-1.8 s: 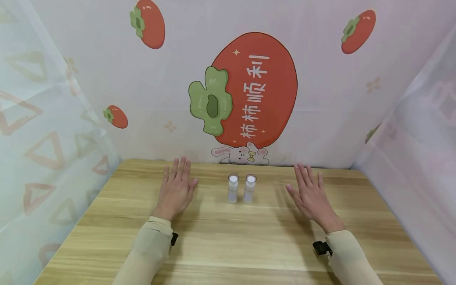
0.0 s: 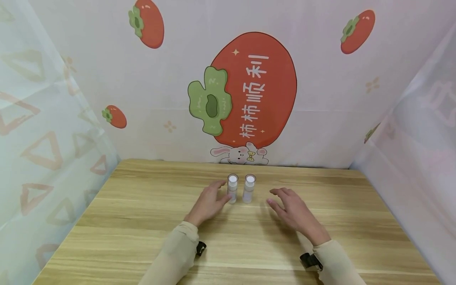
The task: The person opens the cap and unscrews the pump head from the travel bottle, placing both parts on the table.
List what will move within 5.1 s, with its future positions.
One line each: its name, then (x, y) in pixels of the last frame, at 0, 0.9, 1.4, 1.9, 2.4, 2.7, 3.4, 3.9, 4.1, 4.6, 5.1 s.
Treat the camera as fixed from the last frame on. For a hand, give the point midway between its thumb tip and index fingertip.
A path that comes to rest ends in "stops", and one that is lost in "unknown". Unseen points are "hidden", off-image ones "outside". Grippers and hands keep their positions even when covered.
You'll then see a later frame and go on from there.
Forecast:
white pump head: (232, 182) (233, 183) (233, 183) (239, 186) (244, 194) (246, 198) (249, 202) (251, 201) (252, 202) (246, 199) (245, 198)
clear plastic cap: (233, 178) (233, 179) (234, 179) (241, 184) (249, 193) (251, 197) (254, 202) (255, 201) (257, 202) (262, 200) (263, 198)
left hand: (226, 189) (232, 191) (231, 191) (232, 194) (233, 199) (234, 202) (236, 205) (238, 203) (239, 204) (234, 202) (233, 202)
right hand: (266, 197) (260, 200) (257, 200) (253, 198) (249, 197) (248, 197) (246, 204) (248, 205) (250, 206) (256, 204) (259, 201)

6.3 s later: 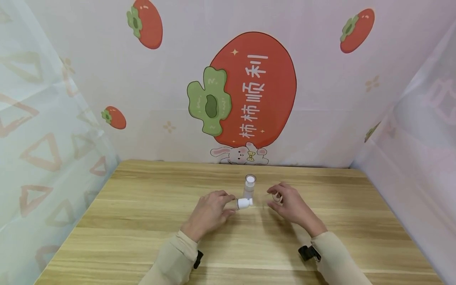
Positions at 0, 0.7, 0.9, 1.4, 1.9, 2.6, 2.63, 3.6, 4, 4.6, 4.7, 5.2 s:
clear travel bottle: (230, 205) (232, 206) (232, 206) (233, 208) (233, 206) (235, 202) (236, 202) (239, 203) stops
white pump head: (244, 203) (246, 204) (246, 204) (247, 205) (246, 204) (250, 200) (250, 201) (254, 202) stops
left hand: (232, 207) (233, 208) (234, 209) (234, 210) (234, 209) (236, 205) (236, 204) (240, 205) stops
right hand: (265, 199) (264, 197) (264, 197) (263, 196) (263, 191) (258, 191) (257, 191) (245, 205) stops

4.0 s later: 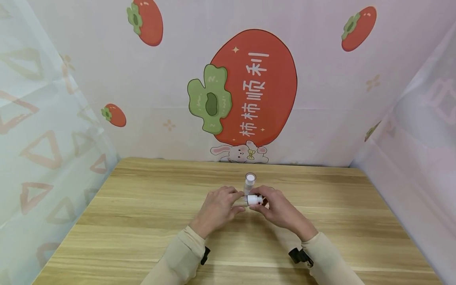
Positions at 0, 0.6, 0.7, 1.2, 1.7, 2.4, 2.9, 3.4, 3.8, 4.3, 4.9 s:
white pump head: (255, 200) (255, 202) (255, 202) (254, 202) (254, 202) (254, 202) (255, 202) (256, 202) (258, 203) (267, 203) (278, 198)
right hand: (247, 203) (246, 207) (246, 206) (246, 204) (246, 206) (246, 202) (248, 206) (247, 207) (250, 208) (257, 205) (270, 199)

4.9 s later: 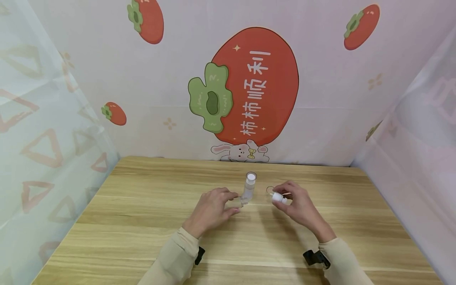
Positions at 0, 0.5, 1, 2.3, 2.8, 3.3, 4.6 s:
clear travel bottle: (234, 203) (232, 203) (232, 204) (230, 203) (223, 199) (211, 191) (197, 187)
white pump head: (279, 198) (288, 196) (290, 196) (286, 196) (285, 197) (253, 258) (253, 258)
left hand: (236, 204) (235, 205) (234, 205) (232, 205) (225, 200) (213, 190) (197, 185)
right hand: (271, 198) (280, 196) (283, 195) (281, 195) (282, 195) (284, 195) (285, 197)

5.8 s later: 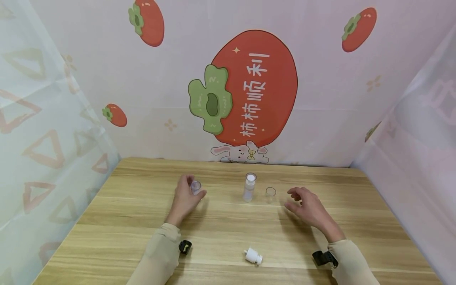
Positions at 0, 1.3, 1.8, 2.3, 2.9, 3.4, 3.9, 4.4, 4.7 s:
clear travel bottle with white pump: (249, 189) (249, 189) (249, 189) (249, 189) (249, 189) (246, 189) (241, 192) (239, 194) (238, 194)
clear plastic cap: (251, 178) (251, 178) (251, 178) (251, 178) (251, 178) (249, 179) (251, 183) (252, 188) (252, 191)
left hand: (195, 185) (223, 180) (239, 187) (246, 190) (248, 191) (245, 191) (240, 193) (236, 196) (235, 197)
right hand: (284, 199) (282, 201) (281, 201) (280, 202) (278, 203) (274, 203) (266, 202) (259, 200) (254, 199)

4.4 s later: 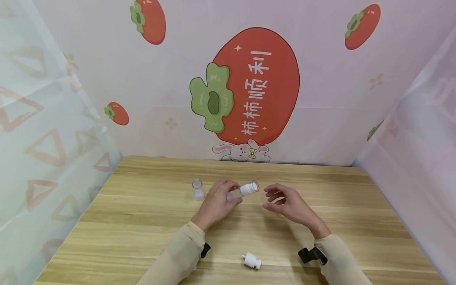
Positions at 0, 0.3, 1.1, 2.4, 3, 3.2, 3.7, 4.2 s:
clear plastic cap: (253, 187) (254, 190) (255, 191) (258, 190) (261, 190) (265, 189) (272, 196) (272, 205)
right hand: (260, 199) (255, 197) (247, 193) (248, 193) (251, 192) (255, 191) (262, 198) (265, 207)

